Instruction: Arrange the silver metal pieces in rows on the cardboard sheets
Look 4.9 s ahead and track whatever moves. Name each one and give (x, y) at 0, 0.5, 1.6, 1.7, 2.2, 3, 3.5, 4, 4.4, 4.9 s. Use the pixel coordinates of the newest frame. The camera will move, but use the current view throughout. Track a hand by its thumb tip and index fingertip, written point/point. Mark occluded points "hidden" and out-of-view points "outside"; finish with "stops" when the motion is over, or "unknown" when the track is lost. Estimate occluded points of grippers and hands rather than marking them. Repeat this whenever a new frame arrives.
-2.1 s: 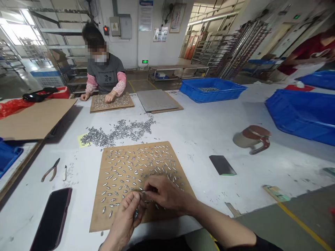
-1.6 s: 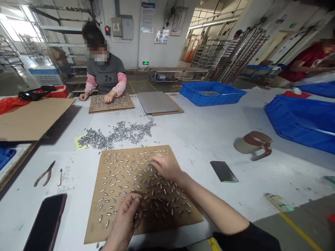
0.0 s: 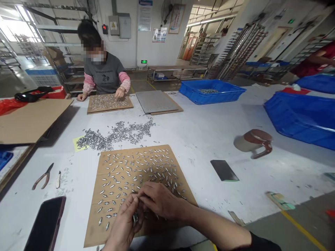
handful of silver metal pieces: (136, 218) (130, 213) (139, 216) (141, 216) (133, 221) (136, 220) (133, 222) (139, 237) (136, 240) (133, 231)
left hand: (140, 196)/(140, 202) (135, 203)/(135, 196) (139, 202)/(137, 188) (141, 203)/(141, 191) (134, 200)/(136, 203) (139, 202)/(138, 209) (137, 203)/(137, 210) (138, 206)/(145, 204) (138, 212)/(141, 216) (141, 219)/(138, 214)
right hand: (140, 199)/(140, 202) (151, 150)/(150, 152) (142, 210)/(138, 213) (144, 211)/(140, 214) (144, 159)/(144, 162) (143, 201)/(143, 203) (149, 174)/(150, 177) (140, 234)/(140, 237) (144, 230)/(143, 231) (149, 167)/(146, 168)

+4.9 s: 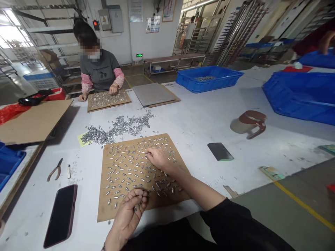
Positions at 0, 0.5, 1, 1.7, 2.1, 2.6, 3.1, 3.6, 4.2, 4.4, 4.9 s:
left hand: (143, 196)/(141, 193) (140, 194)/(139, 191) (139, 199)/(136, 188) (140, 192)/(138, 189) (138, 196)/(136, 189) (136, 196)/(136, 186) (144, 206)/(143, 179) (145, 204)/(145, 179) (146, 193)/(146, 193) (143, 192)/(144, 191) (140, 190)/(143, 190)
right hand: (149, 154)/(146, 156) (151, 147)/(150, 151) (156, 153)/(158, 159) (155, 155)/(155, 159) (155, 149)/(157, 151) (158, 146)/(160, 152) unknown

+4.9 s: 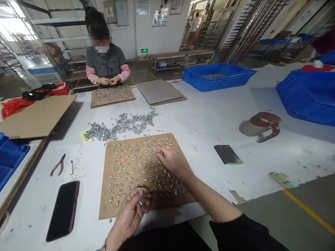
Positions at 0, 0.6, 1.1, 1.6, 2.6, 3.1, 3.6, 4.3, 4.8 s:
handful of silver metal pieces: (141, 202) (137, 205) (123, 207) (121, 206) (120, 195) (119, 193) (119, 192) (126, 182) (131, 188)
left hand: (143, 190)/(146, 191) (134, 189)/(145, 188) (124, 194)/(128, 192) (123, 193)/(126, 192) (120, 184)/(123, 184) unknown
right hand: (159, 155)/(157, 158) (147, 190)/(147, 193) (151, 170)/(151, 174) (154, 157)/(153, 160) (144, 139)/(145, 135) (136, 131)/(140, 125) (135, 126)/(137, 124) (127, 173)/(126, 172) (134, 167)/(132, 170)

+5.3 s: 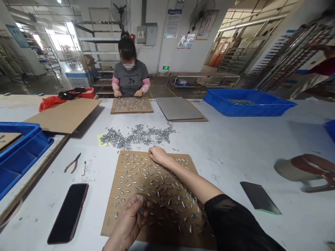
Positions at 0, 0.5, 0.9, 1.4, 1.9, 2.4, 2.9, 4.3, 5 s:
left hand: (145, 197)/(143, 203) (140, 189)/(149, 192) (142, 193)/(149, 197) (143, 196)/(143, 202) (136, 192)/(145, 196) (141, 198)/(147, 207) (144, 201)/(144, 209) (140, 201)/(138, 200) (145, 204)/(143, 203)
right hand: (151, 155)/(150, 157) (144, 208)/(143, 200) (147, 202)/(146, 204) (145, 154)/(145, 157) unknown

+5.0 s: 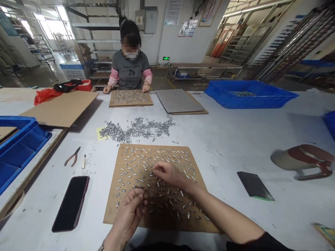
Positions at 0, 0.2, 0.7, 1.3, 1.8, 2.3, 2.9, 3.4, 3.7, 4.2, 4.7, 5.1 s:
handful of silver metal pieces: (138, 204) (131, 199) (120, 202) (117, 207) (125, 204) (130, 208) (138, 210) (136, 208) (136, 209) (135, 208) (135, 211) (134, 212)
left hand: (145, 195)/(144, 194) (135, 192)/(134, 188) (121, 194)/(121, 187) (122, 199)/(121, 194) (127, 199)/(128, 199) (135, 205)/(132, 200) (145, 206)/(141, 207) (142, 205)/(139, 205) (143, 205)/(139, 206) (142, 203)/(139, 204) (138, 202)/(139, 201) (138, 202)/(138, 201)
right hand: (152, 176)/(152, 178) (158, 160)/(156, 165) (155, 189)/(157, 192) (149, 186)/(151, 190) (159, 187)/(161, 191) (152, 189)/(154, 193) (155, 181)/(153, 184) (153, 169)/(154, 171) (152, 175)/(152, 178) (147, 195)/(146, 199) (148, 171)/(149, 175) (147, 168)/(149, 171)

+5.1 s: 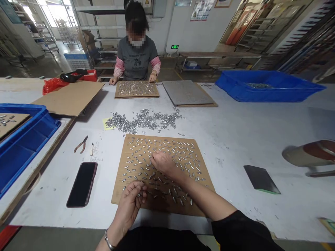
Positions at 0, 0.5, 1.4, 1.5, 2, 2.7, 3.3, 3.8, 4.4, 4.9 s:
handful of silver metal pieces: (139, 195) (138, 193) (144, 194) (143, 194) (140, 197) (146, 196) (145, 194) (146, 191) (142, 194) (140, 191)
left hand: (143, 185)/(143, 185) (139, 181)/(144, 182) (150, 188)/(149, 189) (148, 186)/(147, 184) (146, 187)/(145, 185) (146, 184)/(151, 185) (147, 184)/(147, 191) (148, 186)/(145, 187) (147, 186)/(146, 185) (143, 181)/(143, 182)
right hand: (152, 157)/(153, 160) (150, 165)/(151, 169) (151, 185)/(151, 187) (152, 175)/(152, 178) (150, 157)/(150, 160) (151, 196)/(148, 194) (148, 187)/(149, 191) (150, 187)/(149, 186) (156, 143)/(157, 148) (156, 143)/(157, 147)

